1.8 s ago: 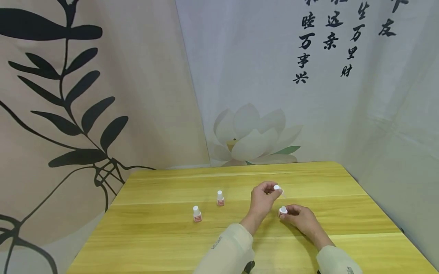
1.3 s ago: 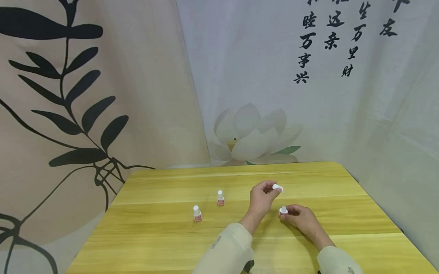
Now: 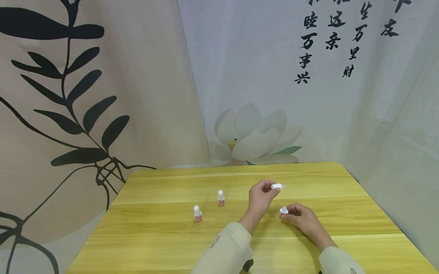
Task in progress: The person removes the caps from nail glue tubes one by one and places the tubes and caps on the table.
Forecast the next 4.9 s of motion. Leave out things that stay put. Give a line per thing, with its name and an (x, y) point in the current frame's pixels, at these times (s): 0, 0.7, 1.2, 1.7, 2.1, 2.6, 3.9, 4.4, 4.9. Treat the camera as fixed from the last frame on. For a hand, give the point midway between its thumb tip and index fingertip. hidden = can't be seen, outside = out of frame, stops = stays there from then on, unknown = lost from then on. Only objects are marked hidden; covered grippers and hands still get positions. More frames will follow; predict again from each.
white glue cap with brush: (277, 186) (276, 185) (276, 185) (275, 184) (276, 184) (275, 183) (277, 184) (278, 191) (278, 201)
left hand: (274, 186) (274, 186) (274, 185) (274, 185) (274, 184) (273, 184) (275, 185) (277, 194) (276, 205)

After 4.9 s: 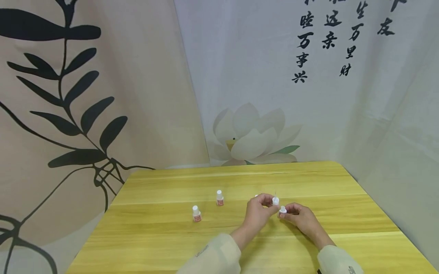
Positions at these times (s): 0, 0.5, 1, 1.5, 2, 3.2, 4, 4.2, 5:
white glue cap with brush: (276, 200) (274, 209) (273, 212) (274, 218) (275, 220) stops
left hand: (274, 204) (273, 213) (271, 216) (272, 221) (271, 224) (255, 214) (249, 202) (249, 202) (252, 204)
right hand: (276, 212) (277, 212) (276, 212) (276, 212) (276, 213) (280, 205) (262, 190) (259, 189) (254, 194)

